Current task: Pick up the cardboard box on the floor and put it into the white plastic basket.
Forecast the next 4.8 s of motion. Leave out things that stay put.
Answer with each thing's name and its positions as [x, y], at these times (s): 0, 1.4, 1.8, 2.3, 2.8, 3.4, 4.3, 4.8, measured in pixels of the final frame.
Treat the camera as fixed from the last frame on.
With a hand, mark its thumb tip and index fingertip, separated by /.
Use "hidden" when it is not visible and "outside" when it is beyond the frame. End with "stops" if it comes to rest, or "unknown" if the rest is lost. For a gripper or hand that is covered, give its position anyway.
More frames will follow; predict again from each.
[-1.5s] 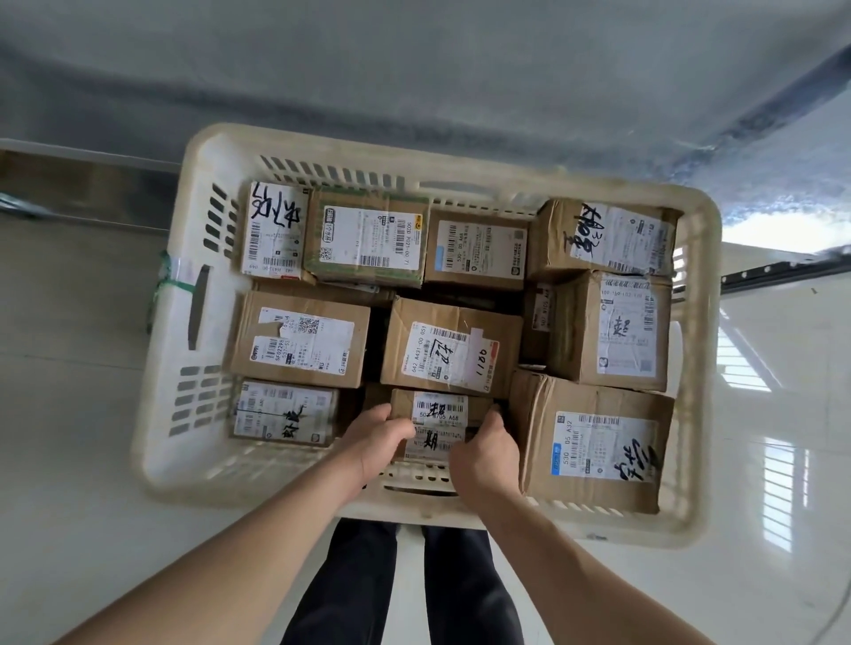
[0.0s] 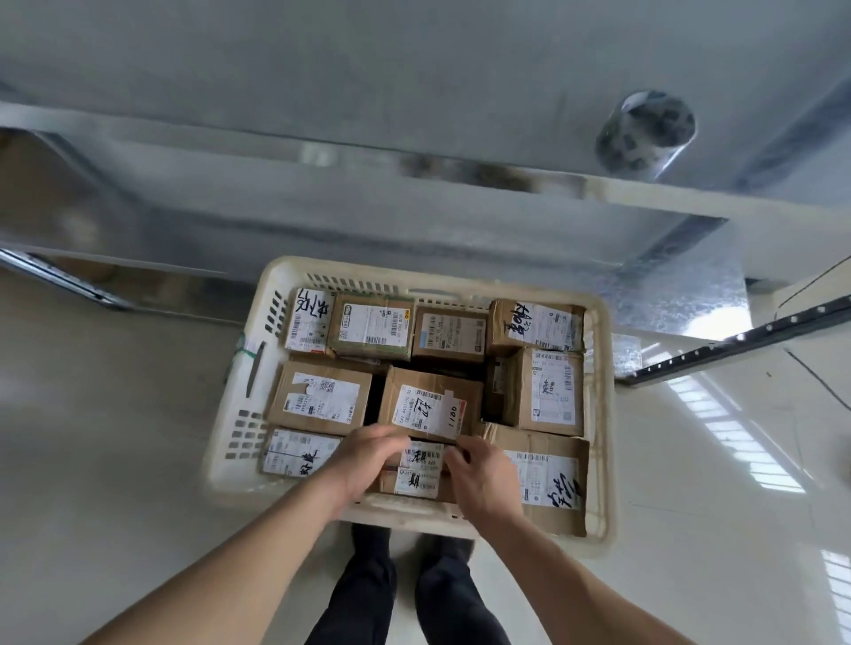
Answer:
left hand: [412, 437]/[409, 426] outside unknown
right hand: [449, 449]/[451, 473] outside unknown

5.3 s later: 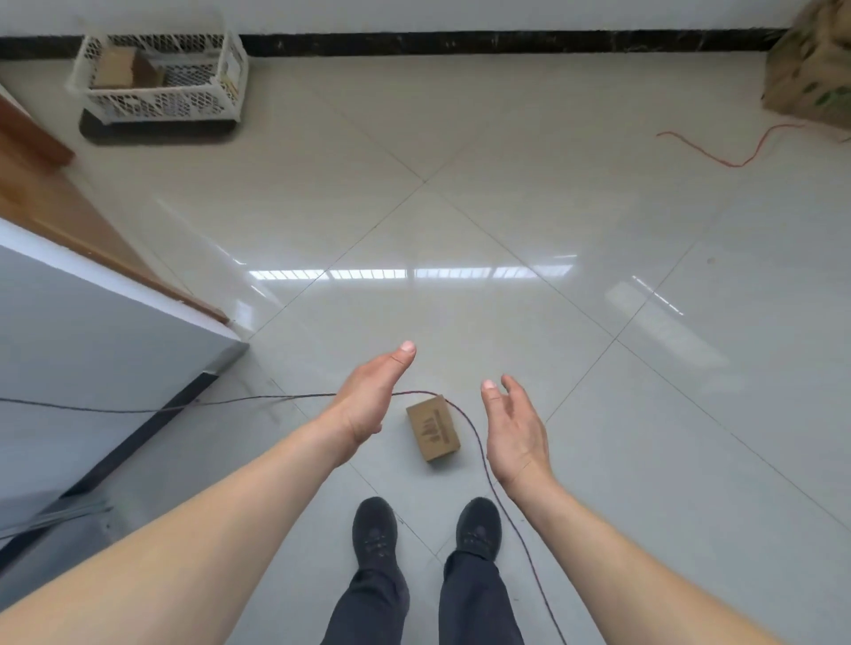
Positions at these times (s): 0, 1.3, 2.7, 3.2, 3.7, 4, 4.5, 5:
small cardboard box with white label and black handwriting: [433, 430] [426, 425] [420, 437] [410, 424] [365, 396] [283, 442] outside hidden
left hand: [407, 339]/[408, 348] [419, 387]/[422, 404] [391, 413]/[405, 424] [371, 396]/[390, 408] [274, 365]/[313, 381] [75, 468]/[175, 454] unknown
right hand: [490, 381]/[504, 371] [454, 418]/[448, 433] [440, 423]/[433, 427] [438, 398]/[426, 408] [404, 348]/[392, 379] [327, 355]/[321, 407] outside unknown

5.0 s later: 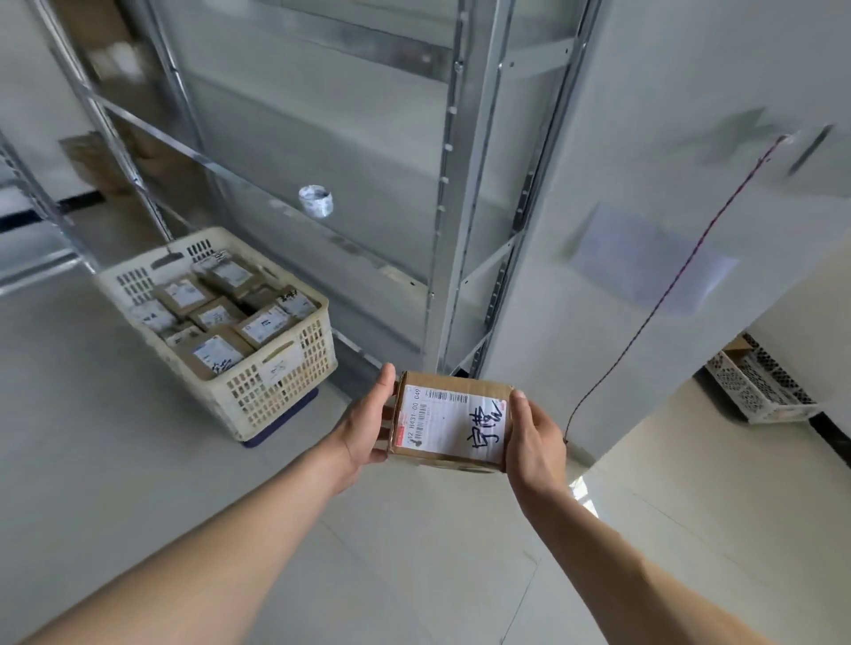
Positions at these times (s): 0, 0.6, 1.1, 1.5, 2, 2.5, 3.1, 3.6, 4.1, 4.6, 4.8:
small cardboard box with white label and black handwriting: [451, 423] [193, 377] [126, 287] [61, 257] [36, 221] [84, 207] [115, 235] [126, 272] [136, 287] [143, 300] [142, 297]
left hand: [391, 365]/[428, 398] [120, 340]/[174, 362] [53, 263]/[97, 277] [4, 229]/[55, 249] outside/[39, 216] [62, 185]/[84, 204] [116, 204]/[140, 240] [137, 245]/[148, 276] [148, 262]/[150, 282] [156, 280]/[153, 288] [154, 280]/[158, 275]
right hand: [517, 390]/[492, 418] [274, 328]/[263, 355] [186, 253]/[186, 275] [127, 230]/[125, 251] [98, 204]/[103, 231] [137, 203]/[130, 219] [149, 230]/[149, 249] [155, 269]/[142, 279] [166, 292]/[145, 296] [166, 304]/[152, 308] [166, 296]/[179, 310]

